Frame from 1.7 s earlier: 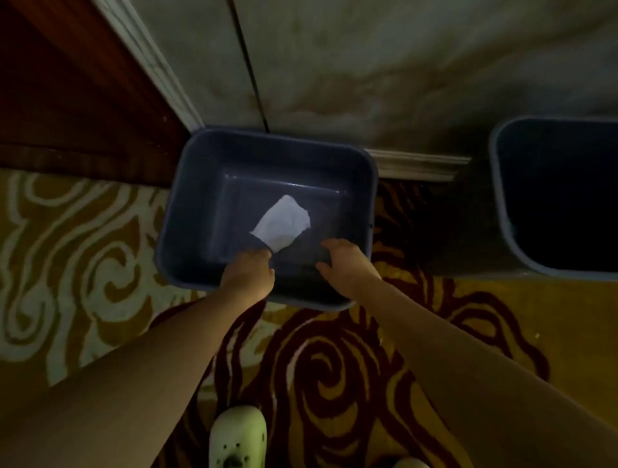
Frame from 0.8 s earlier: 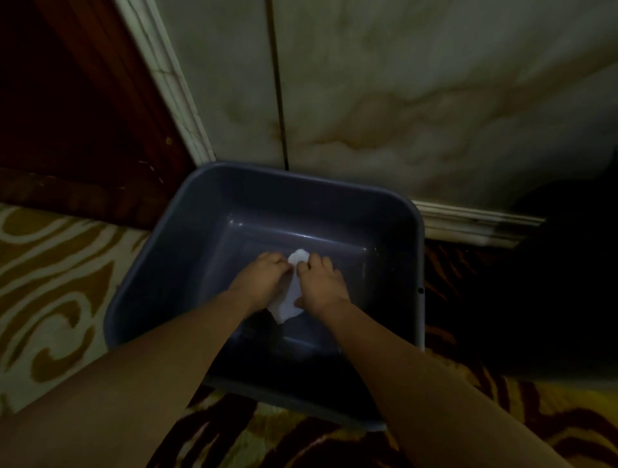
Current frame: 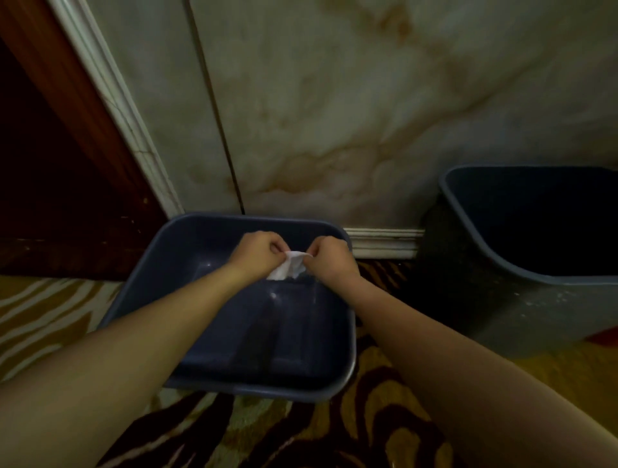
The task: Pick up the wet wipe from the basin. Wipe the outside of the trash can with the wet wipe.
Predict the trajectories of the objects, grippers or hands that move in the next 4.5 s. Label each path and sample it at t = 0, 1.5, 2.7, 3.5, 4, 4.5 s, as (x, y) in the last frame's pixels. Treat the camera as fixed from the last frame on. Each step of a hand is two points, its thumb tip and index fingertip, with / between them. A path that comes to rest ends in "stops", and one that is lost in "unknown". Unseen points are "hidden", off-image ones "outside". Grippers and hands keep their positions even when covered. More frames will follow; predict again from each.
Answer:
white wet wipe: (291, 264) outside (489, 293) (520, 270) (479, 285) (607, 338)
gray plastic trash can: (521, 261) (536, 276) (497, 382) (493, 380) (500, 382) (495, 388)
left hand: (280, 251)/(289, 253) (608, 220)/(578, 233) (438, 276)/(449, 286) (437, 272)/(447, 280) (437, 273)/(446, 284) (439, 277)/(445, 288)
right hand: (310, 255)/(308, 261) outside (491, 301)/(476, 285) (529, 262)/(524, 250) (485, 288)/(476, 272) outside/(602, 332)

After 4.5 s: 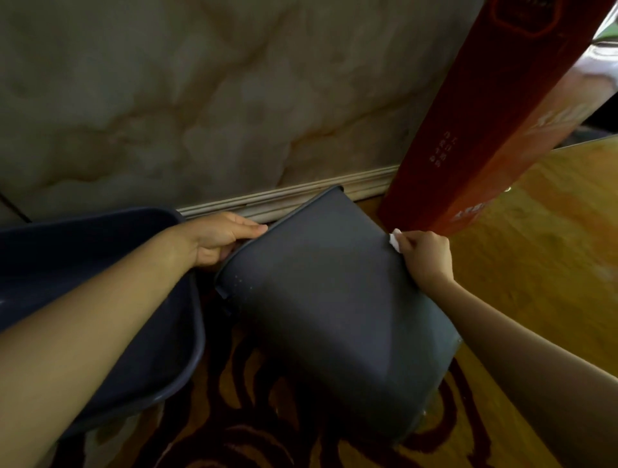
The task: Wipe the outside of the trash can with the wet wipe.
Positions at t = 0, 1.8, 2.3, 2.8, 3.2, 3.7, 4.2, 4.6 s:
white wet wipe: (395, 241) (464, 325) (426, 340) (373, 362) (279, 243) (441, 295) (296, 267) (432, 279)
gray plastic trash can: (338, 309) (331, 300) (337, 300) (344, 300) (362, 306) (346, 279) (350, 267) (340, 266)
right hand: (398, 226)/(394, 237) (472, 315)/(470, 309) unknown

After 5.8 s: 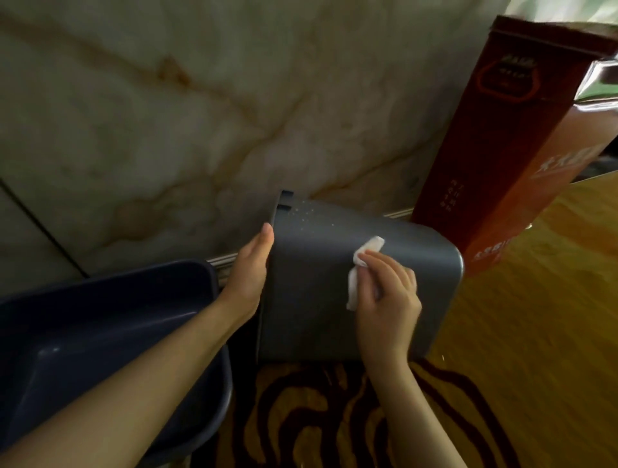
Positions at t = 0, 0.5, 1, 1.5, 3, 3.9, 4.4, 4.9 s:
white wet wipe: (359, 266) (276, 257) (452, 279) (281, 254) (361, 263) (289, 249) (411, 258) (430, 277)
gray plastic trash can: (350, 282) (358, 297) (352, 304) (363, 307) (363, 306) (366, 306) (359, 302) (366, 309)
left hand: (268, 227)/(287, 231) (274, 216)/(289, 234) (282, 242)/(297, 246) (279, 243)/(295, 250) (276, 235)/(298, 244) (274, 241)/(290, 247) (271, 220)/(288, 235) (294, 222)/(301, 228)
right hand: (362, 268)/(363, 252) (277, 269)/(272, 254) (458, 281)/(455, 269) (292, 260)/(278, 251) (373, 267)/(368, 245) (298, 243)/(286, 242) (417, 253)/(409, 245) (439, 278)/(433, 264)

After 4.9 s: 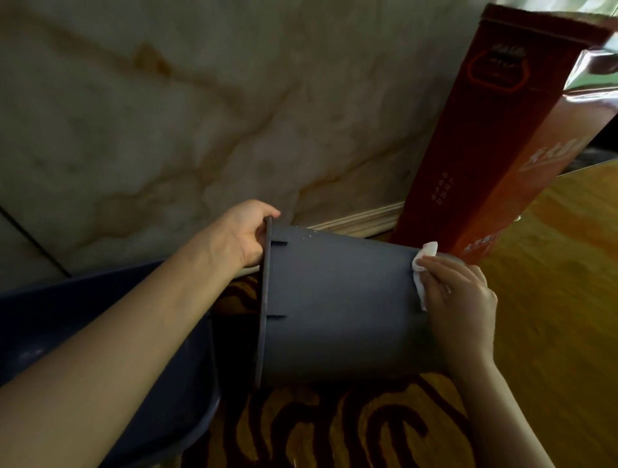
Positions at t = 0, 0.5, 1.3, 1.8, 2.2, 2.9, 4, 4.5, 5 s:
white wet wipe: (421, 270) (285, 239) (420, 291) (443, 307) (302, 286) (340, 313) (338, 281) (338, 280) (261, 259)
gray plastic trash can: (357, 304) (349, 298) (345, 291) (348, 301) (350, 317) (340, 320) (341, 315) stops
left hand: (283, 217)/(291, 223) (270, 209)/(295, 228) (266, 210)/(282, 226) (271, 228)/(290, 239) (249, 251)/(288, 271) (262, 291)/(279, 291) (255, 278)/(266, 275) stops
right hand: (430, 271)/(424, 258) (288, 249)/(286, 232) (419, 297)/(429, 283) (442, 311)/(445, 302) (307, 290)/(303, 277) (338, 329)/(336, 314) (342, 287)/(338, 281) (343, 286)/(338, 277) (264, 265)/(262, 259)

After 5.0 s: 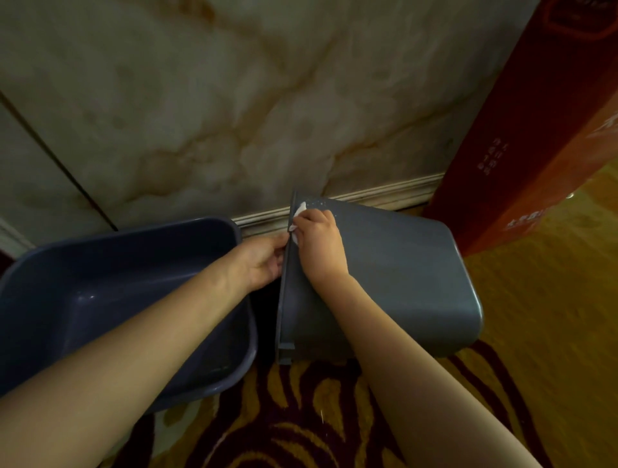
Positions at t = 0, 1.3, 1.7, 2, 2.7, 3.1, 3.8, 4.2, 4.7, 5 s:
white wet wipe: (296, 222) (463, 245) (380, 207) (296, 195) (466, 218) (355, 202) (475, 233) (485, 226) (388, 219) (305, 216)
gray plastic trash can: (375, 280) (371, 273) (371, 255) (375, 266) (377, 264) (381, 264) (378, 265) (380, 282) (394, 285) (394, 267)
left hand: (289, 237)/(298, 234) (303, 179)/(316, 186) (288, 190)/(312, 188) (284, 187)/(314, 196) (295, 188)/(318, 193) (298, 184)/(321, 189) (294, 174)/(322, 191) (299, 181)/(315, 195) (307, 192)/(322, 196) (302, 194)/(317, 203)
right hand: (300, 228)/(297, 222) (467, 245)/(465, 237) (381, 224)/(384, 204) (295, 213)/(293, 194) (467, 228)/(469, 212) (357, 223)/(355, 201) (474, 237)/(476, 224) (498, 224)/(494, 214) (394, 210)/(385, 199) (313, 225)/(300, 210)

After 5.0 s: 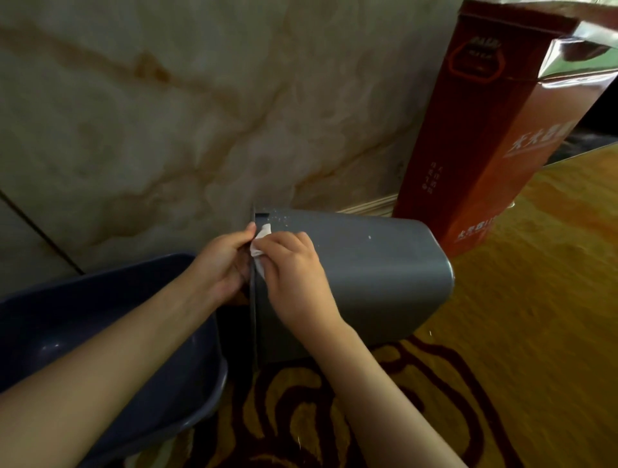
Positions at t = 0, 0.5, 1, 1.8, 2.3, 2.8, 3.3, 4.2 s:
white wet wipe: (259, 245) (370, 239) (417, 241) (247, 240) (291, 221) (367, 238) (248, 229) (420, 249)
gray plastic trash can: (348, 285) (344, 282) (336, 261) (324, 253) (324, 258) (326, 267) (334, 282) (331, 288)
left hand: (258, 225)/(271, 232) (259, 228)/(276, 229) (254, 226)/(273, 232) (239, 230)/(264, 231) (241, 238)/(264, 235) (236, 194)/(268, 211) (239, 214)/(272, 224) (241, 223)/(277, 238)
right hand: (266, 253)/(254, 240) (376, 248)/(367, 233) (422, 244)/(418, 233) (250, 246)/(242, 234) (291, 223)/(288, 215) (368, 242)/(368, 232) (253, 233)/(245, 228) (431, 240)/(428, 236)

